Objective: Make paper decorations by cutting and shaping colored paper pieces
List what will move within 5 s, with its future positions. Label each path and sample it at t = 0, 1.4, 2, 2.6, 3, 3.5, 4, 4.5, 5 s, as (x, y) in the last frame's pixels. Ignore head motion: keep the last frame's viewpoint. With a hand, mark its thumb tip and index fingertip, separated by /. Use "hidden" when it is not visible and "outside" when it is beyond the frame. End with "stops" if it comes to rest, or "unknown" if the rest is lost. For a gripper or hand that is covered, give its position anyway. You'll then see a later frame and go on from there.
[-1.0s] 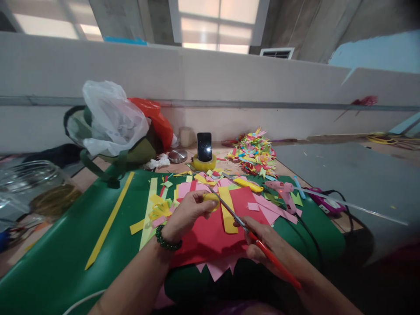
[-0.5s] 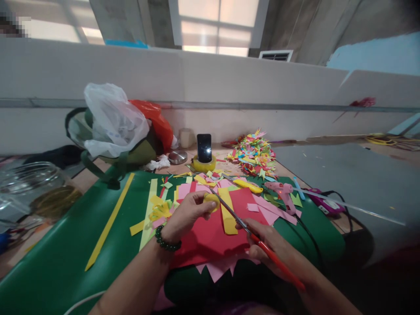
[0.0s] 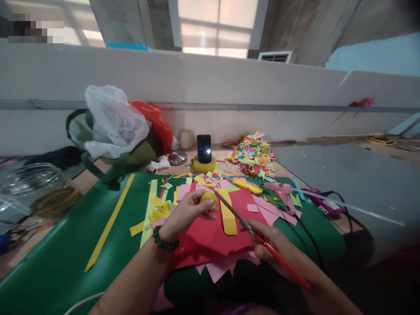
scissors with red and yellow handles: (255, 235) (246, 231) (247, 231) (250, 232) (249, 233) (248, 234) (250, 234) (253, 237) (254, 235)
left hand: (220, 201)/(214, 205) (221, 202)/(219, 207) (221, 206)/(220, 207) (221, 202)/(222, 209) (221, 201)/(221, 209) (221, 203)/(222, 211) (223, 203)/(219, 214) (221, 201)/(218, 211) (227, 202)/(221, 201)
right hand: (253, 251)/(243, 240) (253, 247)/(230, 225) (246, 244)/(230, 227) (250, 239)/(233, 228) unknown

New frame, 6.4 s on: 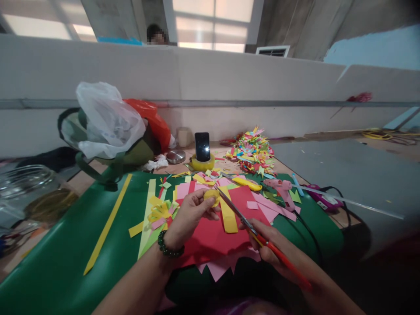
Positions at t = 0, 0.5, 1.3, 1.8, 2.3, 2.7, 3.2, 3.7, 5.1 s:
scissors with red and yellow handles: (255, 234) (255, 234) (275, 224) (287, 217) stops
small rounded yellow paper piece: (211, 198) (215, 201) (226, 214) (201, 186) (171, 195) (183, 188) (150, 199) hidden (148, 200)
red paper sheet: (213, 231) (213, 231) (213, 231) (213, 231) (213, 231) (213, 231) (213, 231) (213, 231) (217, 218)
left hand: (221, 196)/(216, 200) (223, 201)/(219, 204) (227, 218)/(229, 223) (203, 189)/(204, 190) (172, 194)/(169, 195) (184, 189)/(179, 189) (144, 199)/(143, 200) (167, 203)/(163, 199) unknown
right hand: (264, 252)/(245, 240) (258, 250)/(240, 234) (259, 224)/(257, 217) (287, 224)/(279, 212) unknown

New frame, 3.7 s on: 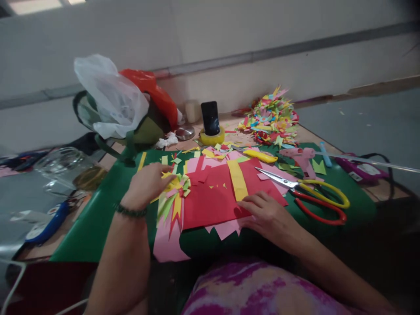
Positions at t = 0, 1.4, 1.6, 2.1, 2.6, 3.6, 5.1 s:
right hand: (240, 220)/(236, 210) (251, 203)/(249, 209) (255, 202)/(254, 208) (262, 202)/(256, 205) (266, 199)/(263, 201) (272, 181)/(274, 189) (213, 145)/(214, 142)

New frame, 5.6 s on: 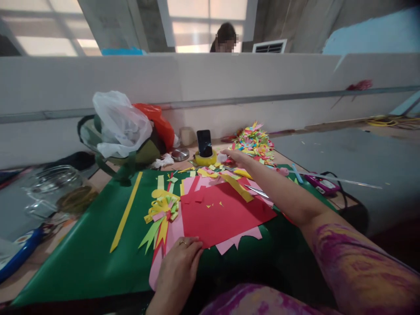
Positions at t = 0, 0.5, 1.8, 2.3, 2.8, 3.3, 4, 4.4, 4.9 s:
white round bottle cap: hidden hidden (233, 207) (211, 227) (199, 236) (195, 236) stops
left hand: (198, 247)/(206, 246) (210, 216)/(206, 211) (203, 247)/(207, 232) (197, 257)/(196, 240) (194, 262)/(191, 244) (190, 265)/(189, 248) (188, 266)/(189, 249) stops

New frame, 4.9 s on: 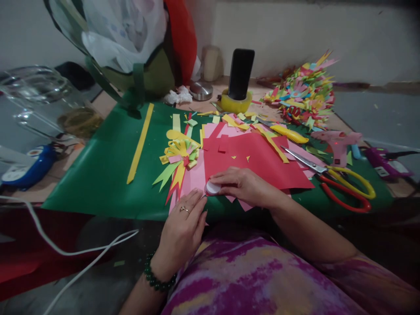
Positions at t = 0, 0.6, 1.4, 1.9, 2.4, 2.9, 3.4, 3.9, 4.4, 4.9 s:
light blue pen: (355, 151) (355, 151) (355, 151) (356, 132) (387, 216) (252, 191) (252, 191) (282, 185) (221, 161) (210, 164)
small light blue pen cap: hidden hidden hidden hidden (351, 202) (231, 197) (229, 201) (221, 205) (229, 209) (228, 207)
left hand: (203, 210)/(210, 199) (220, 203)/(219, 188) unknown
right hand: (215, 190)/(205, 187) (215, 190)/(209, 190) (364, 170)/(350, 174) (345, 140)/(351, 136) outside/(392, 213) (257, 200)/(246, 190) (242, 189)/(235, 196) (280, 173)/(273, 181) (206, 160)/(215, 169) (194, 166)/(210, 174)

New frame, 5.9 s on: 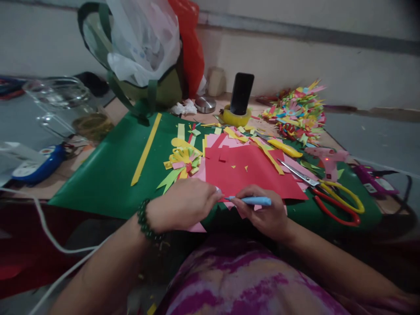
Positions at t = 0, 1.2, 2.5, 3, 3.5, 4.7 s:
white round bottle cap: (217, 192) (214, 193) (229, 191) (228, 192) (233, 190) (229, 191)
light blue pen: (249, 200) (252, 182) (252, 185) (251, 185) (253, 185) (229, 174)
small light blue pen cap: hidden (218, 208) (245, 222) (245, 223) (236, 204) (246, 215)
left hand: (221, 194)/(209, 204) (219, 211)/(214, 209) (244, 220)/(239, 215) (243, 223)/(240, 216) (236, 201)/(237, 206) (243, 216)/(240, 214)
right hand: (232, 200)/(234, 204) (248, 184)/(239, 178) (254, 191)/(239, 182) (255, 192)/(239, 183) (253, 190)/(239, 183) (222, 174)/(228, 180)

